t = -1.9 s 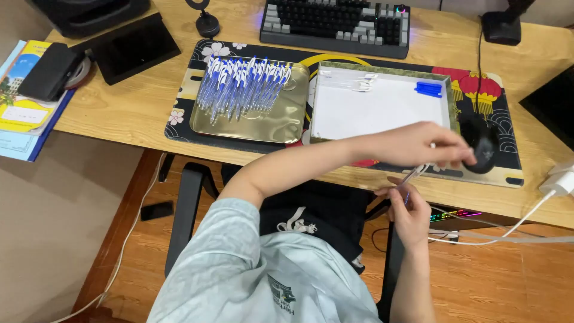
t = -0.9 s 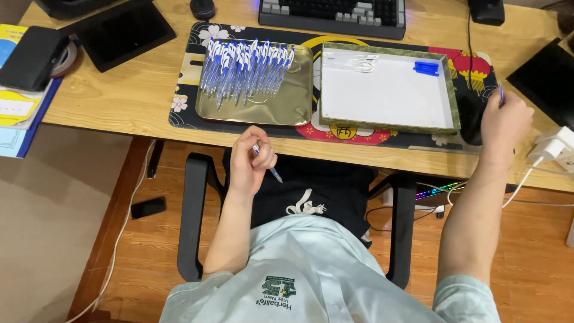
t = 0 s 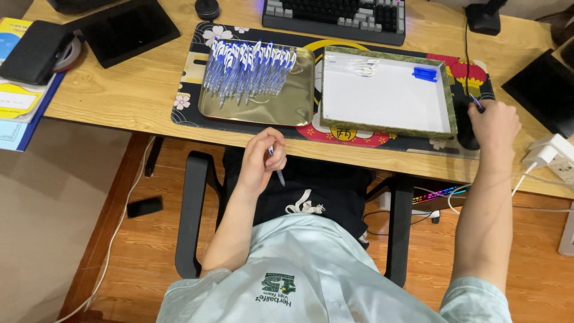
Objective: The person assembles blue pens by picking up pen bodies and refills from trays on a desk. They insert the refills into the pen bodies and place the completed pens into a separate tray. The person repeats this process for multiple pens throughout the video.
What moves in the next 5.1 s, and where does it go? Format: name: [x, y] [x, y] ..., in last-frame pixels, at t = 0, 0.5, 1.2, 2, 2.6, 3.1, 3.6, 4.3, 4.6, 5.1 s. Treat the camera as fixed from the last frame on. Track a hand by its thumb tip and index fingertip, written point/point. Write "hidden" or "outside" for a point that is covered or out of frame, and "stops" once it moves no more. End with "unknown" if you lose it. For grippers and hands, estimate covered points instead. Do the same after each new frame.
clear pen barrel with white clip: [276, 165] [279, 167] [302, 166] [345, 93] [360, 47] [345, 60] [351, 61] hidden hidden hidden
thin blue ink refill: [476, 103] [477, 100] [326, 187] [371, 105] [373, 45] [353, 58] [351, 88] [345, 94] [338, 98] [369, 82]
thin blue ink refill: hidden hidden hidden [324, 136] [321, 120] [318, 121] [315, 124] [318, 126] [316, 123] [321, 115]
left hand: [275, 140]/[283, 147] [290, 142]/[289, 145] [286, 139]/[292, 144] [315, 149]/[319, 142] [310, 145]/[315, 140] [306, 143]/[311, 138] [307, 143]/[311, 138] [314, 146]/[319, 141] [311, 144]/[316, 139] [312, 138]/[313, 133]
right hand: [472, 105]/[476, 106] [472, 100]/[475, 105] [307, 190]/[299, 175] [339, 101]/[335, 92] [368, 53]/[369, 54] [351, 62]/[352, 56] [331, 98]/[317, 101] [337, 111]/[337, 107] [331, 116]/[330, 112] [356, 85]/[351, 90]

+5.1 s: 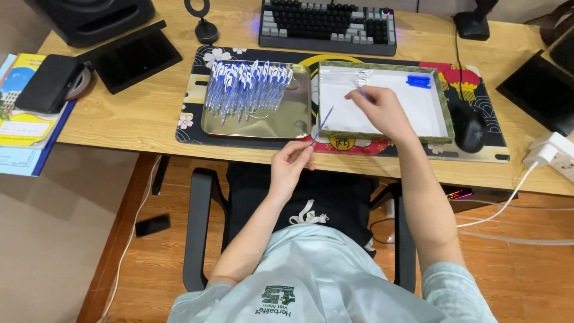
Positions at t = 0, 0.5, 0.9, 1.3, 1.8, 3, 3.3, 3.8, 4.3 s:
thin blue ink refill: [363, 92] [450, 125] [494, 140] [523, 125] [441, 121] [150, 165] [156, 157] [147, 156] [139, 155]
thin blue ink refill: [321, 127] [406, 113] [418, 132] [430, 134] hidden [418, 133] stops
left hand: [312, 149]/[313, 144] [384, 119]/[388, 119] [403, 130]/[408, 132] [441, 132]/[416, 128] [414, 140]/[434, 127] [171, 155]/[170, 149] [169, 134]/[172, 124] [168, 103]/[171, 91] [151, 142]/[158, 143]
right hand: [351, 96]/[347, 101] [440, 130]/[424, 122] [499, 129]/[478, 125] [532, 118]/[509, 117] [430, 119]/[426, 129] [461, 163]/[456, 153] [476, 152]/[468, 139] [481, 160]/[471, 151] [470, 98]/[477, 91]

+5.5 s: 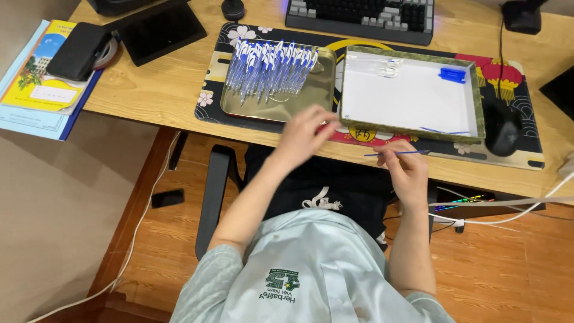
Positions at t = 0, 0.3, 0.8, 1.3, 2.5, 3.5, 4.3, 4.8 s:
black computer mouse: [502, 128] [502, 128] [502, 128] [505, 116] [500, 116] [507, 134] stops
thin blue ink refill: [396, 153] [398, 149] [520, 113] [509, 102] [515, 118] [416, 151] [367, 163] [375, 155]
clear pen barrel with white clip: hidden hidden [316, 65] [311, 59] [322, 119] [340, 148] [337, 142] [343, 150]
blue pen push button: hidden hidden hidden [332, 35] [326, 101] [339, 123] [322, 121] [340, 142]
left hand: [336, 125]/[338, 121] [305, 82]/[297, 78] [299, 76]/[301, 75] [299, 75]/[297, 73] [326, 135]/[338, 122] [339, 146]/[341, 134] [337, 142]/[337, 130] [343, 154]/[341, 140]
right hand: [385, 148]/[375, 148] [385, 144]/[374, 149] [518, 108]/[510, 98] [507, 97]/[496, 92] [492, 120]/[510, 106] [400, 140]/[390, 138] [351, 151]/[346, 145] [358, 149]/[351, 148]

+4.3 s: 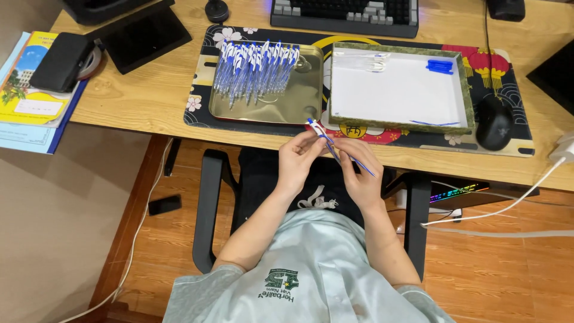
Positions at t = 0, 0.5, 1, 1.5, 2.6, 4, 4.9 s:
thin blue ink refill: [355, 161] [364, 152] [363, 143] [347, 161] [365, 162] [431, 154] [386, 139]
clear pen barrel with white clip: [326, 141] [332, 149] [333, 159] [324, 154] [346, 153] [424, 132] [367, 132]
blue pen push button: [309, 120] [328, 140] [315, 132] [306, 133] [317, 100] hidden [438, 68]
left hand: [325, 140]/[325, 129] [332, 152]/[330, 139] [327, 147]/[325, 131] [310, 135]/[317, 132] [317, 98]/[319, 86] [457, 66]/[458, 70] [363, 116]/[371, 103]
right hand: [339, 149]/[333, 144] [346, 147]/[339, 146] [358, 148]/[346, 147] [333, 165]/[328, 163] [348, 166]/[348, 160] [406, 151]/[408, 149] [373, 138]/[365, 134]

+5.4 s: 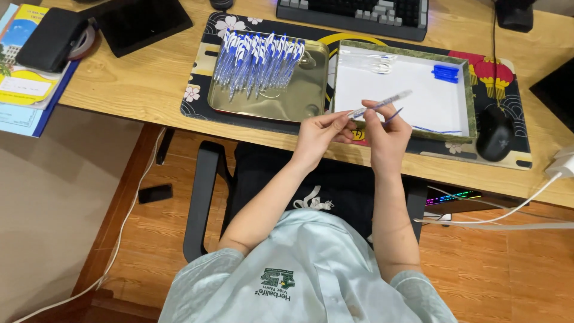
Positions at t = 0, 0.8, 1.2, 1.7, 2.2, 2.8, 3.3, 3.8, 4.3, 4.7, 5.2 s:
thin blue ink refill: [393, 116] [425, 35] [376, 46] [380, 34] [372, 45] [501, 75] [495, 102] [497, 104] [503, 80] [381, 96] [388, 73]
clear pen barrel with white clip: [379, 104] [400, 43] [366, 43] [364, 24] [361, 48] [376, 54] hidden hidden hidden hidden hidden
thin blue ink refill: hidden [328, 96] [334, 98] [336, 98] [336, 99] [336, 100] [337, 100] [337, 99] [333, 98] [337, 106] [337, 103]
left hand: [346, 117]/[351, 111] [318, 119]/[325, 115] [321, 121]/[328, 119] [320, 122]/[327, 119] [322, 122]/[329, 121] [324, 124]/[330, 123] [325, 124]/[330, 124] [325, 124]/[331, 123] [322, 123]/[326, 121] stops
right hand: [369, 111]/[365, 103] [399, 38]/[398, 37] [376, 45]/[380, 45] [378, 36]/[385, 12] [371, 52]/[375, 42] [486, 83]/[509, 81] [483, 117]/[496, 102] [486, 119]/[499, 111] [494, 80]/[498, 92] [357, 106]/[351, 90] [364, 82]/[362, 80]

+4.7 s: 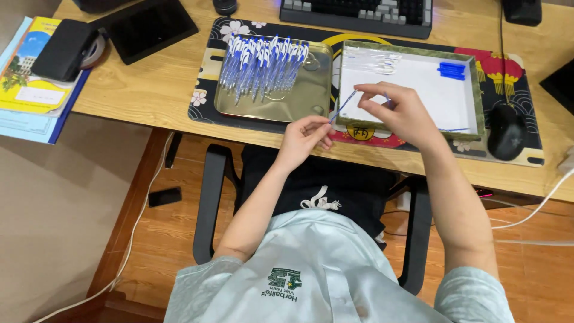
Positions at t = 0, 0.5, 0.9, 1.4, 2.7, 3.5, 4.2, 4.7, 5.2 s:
thin blue ink refill: [387, 96] [393, 73] [363, 99] [361, 97] [457, 116] [491, 139] [494, 138] [485, 157] [472, 159]
thin blue ink refill: [342, 107] [340, 104] [341, 106] [342, 107] [412, 91] [458, 128] [455, 130] stops
left hand: [328, 127]/[330, 122] [326, 128]/[330, 121] [327, 128]/[330, 123] [327, 128]/[331, 122] [385, 102]/[387, 102] [462, 121]/[439, 121] [457, 123]/[457, 115] [283, 61]/[285, 53] [280, 65]/[280, 51]
right hand: [362, 107]/[355, 90] [369, 82]/[367, 80] [356, 115]/[354, 110] [351, 119]/[352, 113] [447, 120]/[419, 109] [479, 138]/[449, 139] [481, 134]/[456, 133] [499, 144]/[467, 146] [485, 149]/[454, 154]

